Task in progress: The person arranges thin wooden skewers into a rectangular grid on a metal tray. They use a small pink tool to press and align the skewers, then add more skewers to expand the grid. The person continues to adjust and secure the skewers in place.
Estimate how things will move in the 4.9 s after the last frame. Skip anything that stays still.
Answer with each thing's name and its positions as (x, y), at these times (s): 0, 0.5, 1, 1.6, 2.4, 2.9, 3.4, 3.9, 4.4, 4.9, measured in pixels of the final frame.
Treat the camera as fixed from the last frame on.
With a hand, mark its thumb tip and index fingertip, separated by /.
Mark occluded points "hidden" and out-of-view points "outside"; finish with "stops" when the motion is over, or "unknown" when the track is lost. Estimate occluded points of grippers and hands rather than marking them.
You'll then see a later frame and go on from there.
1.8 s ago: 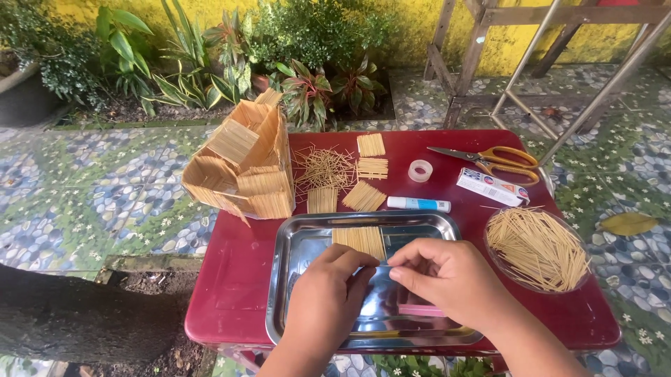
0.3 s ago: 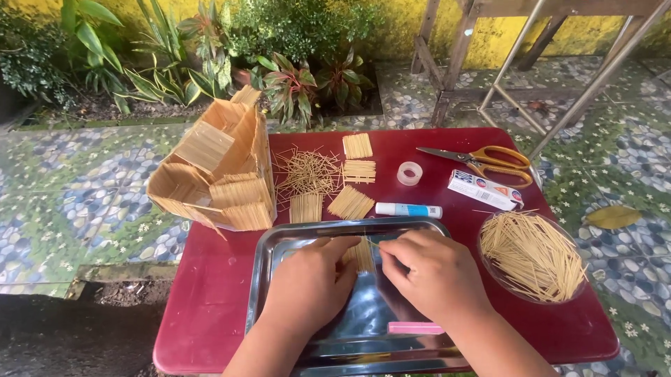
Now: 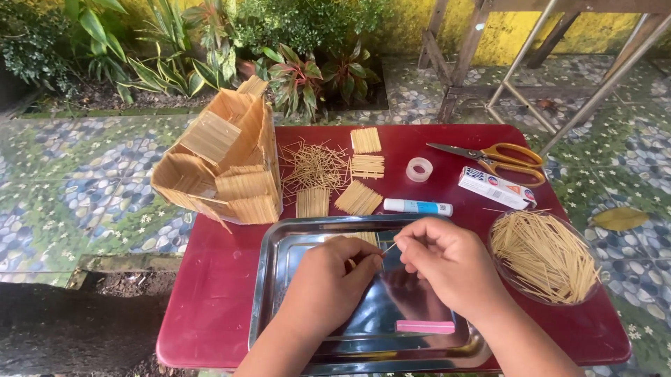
single thin wooden skewer: (389, 249) (399, 268) (399, 256) (388, 240) (380, 250) (380, 250) hidden hidden hidden hidden
left hand: (377, 261)/(382, 261) (400, 282)/(404, 289) (392, 275)/(395, 286) (388, 257)/(387, 270) (362, 276)/(375, 242) (361, 278)/(377, 244) (361, 280)/(377, 246) stops
right hand: (402, 243)/(400, 250) (404, 248)/(397, 253) (406, 259)/(396, 239) (397, 281)/(393, 246) (395, 250)/(396, 255) (388, 264)/(401, 272) (387, 270)/(398, 271) (386, 272)/(394, 266) (385, 273)/(393, 267) (394, 271)/(393, 268)

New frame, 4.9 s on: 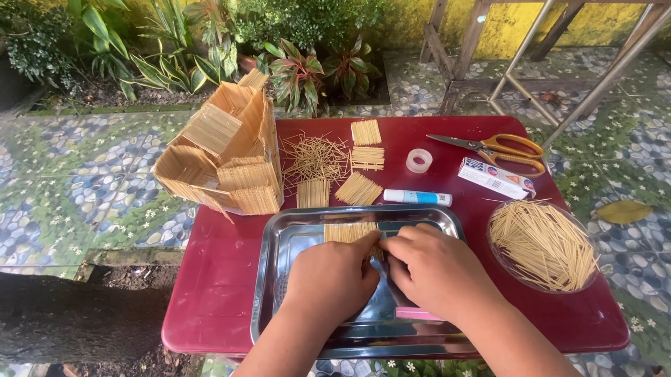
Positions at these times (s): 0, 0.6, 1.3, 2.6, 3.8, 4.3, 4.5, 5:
left hand: (362, 266)/(376, 239) (360, 269)/(373, 237) (361, 267)/(377, 251) (355, 271)/(365, 250) (398, 274)/(389, 274) unknown
right hand: (393, 259)/(391, 257) (399, 265)/(389, 259) (401, 264)/(395, 262) (396, 267)/(381, 244) (387, 268)/(391, 269) (391, 265)/(382, 268) (393, 264)/(385, 269) (395, 266)/(390, 271)

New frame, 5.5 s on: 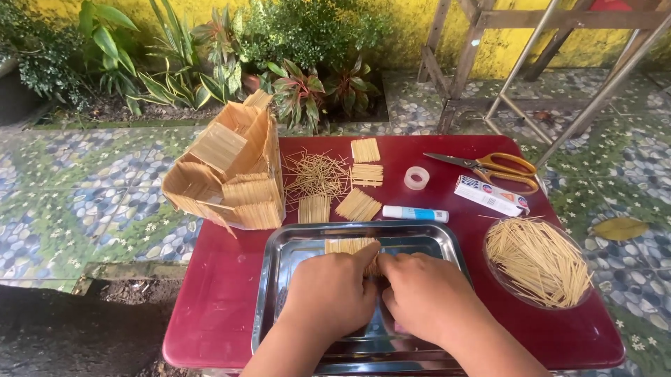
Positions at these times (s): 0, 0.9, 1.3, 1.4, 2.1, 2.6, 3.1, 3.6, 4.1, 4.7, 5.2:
left hand: (365, 285)/(373, 252) (360, 284)/(372, 244) (343, 278)/(359, 227) (352, 280)/(367, 234) (359, 275)/(373, 247) (361, 273)/(375, 249) (360, 274)/(374, 248) (359, 276)/(374, 252) (359, 273)/(371, 250) (359, 281)/(373, 249) (358, 280)/(373, 249)
right hand: (393, 288)/(391, 284) (393, 284)/(381, 266) (411, 293)/(389, 294) (395, 293)/(382, 274) (396, 292)/(390, 289) (394, 293)/(388, 277) (392, 293)/(390, 286) stops

